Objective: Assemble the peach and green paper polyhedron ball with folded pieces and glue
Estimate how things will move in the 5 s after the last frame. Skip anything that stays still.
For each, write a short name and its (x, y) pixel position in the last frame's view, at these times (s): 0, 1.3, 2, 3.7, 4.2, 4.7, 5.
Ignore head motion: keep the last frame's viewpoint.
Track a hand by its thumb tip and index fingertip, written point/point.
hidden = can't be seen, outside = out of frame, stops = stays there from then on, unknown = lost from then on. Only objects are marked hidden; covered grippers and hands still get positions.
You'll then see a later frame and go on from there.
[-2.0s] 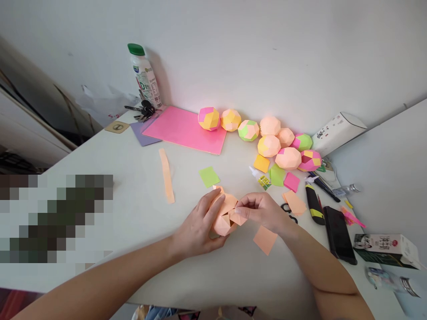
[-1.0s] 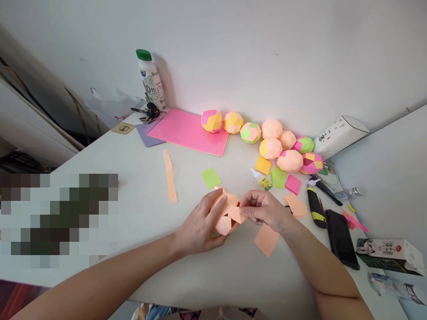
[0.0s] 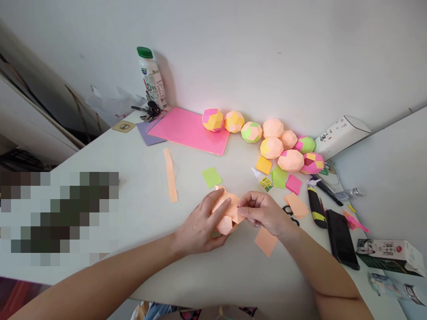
peach and green paper polyhedron ball: (226, 213) (230, 222) (230, 223) (234, 253) (235, 262) stops
left hand: (226, 226)/(233, 200) (227, 239)/(232, 197) (231, 244)/(232, 196) (224, 223)/(236, 223) (227, 230)/(238, 233) (224, 230)/(236, 236) (224, 230)/(235, 236)
right hand: (237, 209)/(242, 209) (237, 214)/(240, 215) (235, 216)/(238, 217) (242, 255)/(234, 249) (238, 259)/(237, 266) stops

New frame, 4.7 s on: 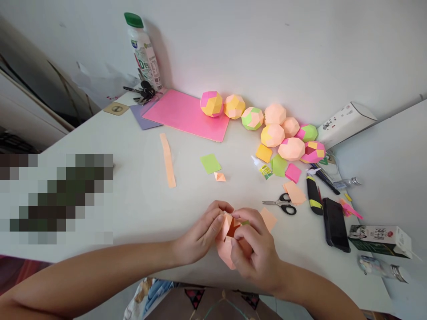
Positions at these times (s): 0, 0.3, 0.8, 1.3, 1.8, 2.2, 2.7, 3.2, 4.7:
peach and green paper polyhedron ball: (232, 242) (232, 242) (233, 243) (235, 244) (239, 242) (237, 244) (241, 235) (237, 239) (233, 243)
left hand: (223, 214)/(234, 220) (223, 214)/(234, 220) (223, 219)/(226, 231) (228, 225)/(235, 233) (232, 235)/(243, 237) (234, 226)/(232, 238) (235, 262)/(239, 199) (239, 276)/(237, 209) (238, 274)/(241, 222)
right hand: (237, 239)/(237, 248) (236, 239)/(237, 246) (234, 240)/(236, 246) (240, 237)/(240, 236) (246, 226)/(241, 222) (244, 230)/(235, 225) (245, 208)/(244, 208) (245, 223)/(237, 217) (252, 228)/(241, 235)

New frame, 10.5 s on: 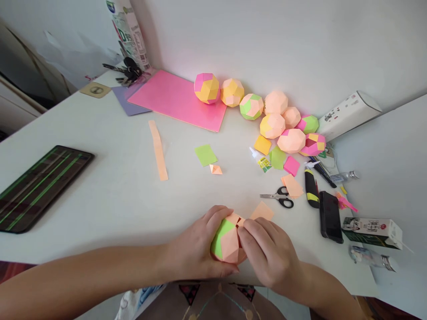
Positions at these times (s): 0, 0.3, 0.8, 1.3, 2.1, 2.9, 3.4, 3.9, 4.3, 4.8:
peach and green paper polyhedron ball: (229, 239) (229, 239) (228, 239) (230, 217) (232, 226) (235, 226) (241, 233) (241, 235) stops
left hand: (232, 268)/(236, 213) (234, 270)/(236, 212) (233, 270)/(237, 212) (232, 241)/(232, 200) (232, 250)/(241, 206) (233, 256)/(241, 209) (236, 268)/(248, 218) (230, 261)/(246, 214) (233, 270)/(254, 224) (233, 270)/(253, 224)
right hand: (247, 232)/(241, 233) (246, 232)/(239, 232) (251, 237)/(239, 242) (246, 220)/(238, 192) (236, 245)/(233, 196) (244, 240)/(242, 202) (243, 244)/(246, 205) (242, 245)/(248, 209) stops

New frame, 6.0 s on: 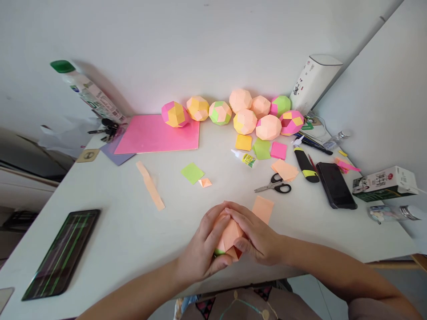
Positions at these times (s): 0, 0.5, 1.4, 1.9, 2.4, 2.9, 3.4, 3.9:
peach and green paper polyhedron ball: (228, 236) (228, 236) (227, 238) (224, 217) (222, 215) (224, 217) (224, 216) (225, 221)
left hand: (229, 263)/(231, 215) (229, 264)/(232, 217) (231, 260)/(237, 221) (228, 242)/(215, 196) (227, 238)/(211, 192) (229, 240)/(212, 198) (229, 239)/(212, 198) (229, 244)/(215, 202)
right hand: (238, 244)/(226, 210) (235, 243)/(225, 209) (234, 245)/(223, 217) (247, 202)/(234, 193) (242, 211)/(232, 199) (242, 211)/(231, 200) (244, 214)/(234, 199) (239, 217)/(231, 203)

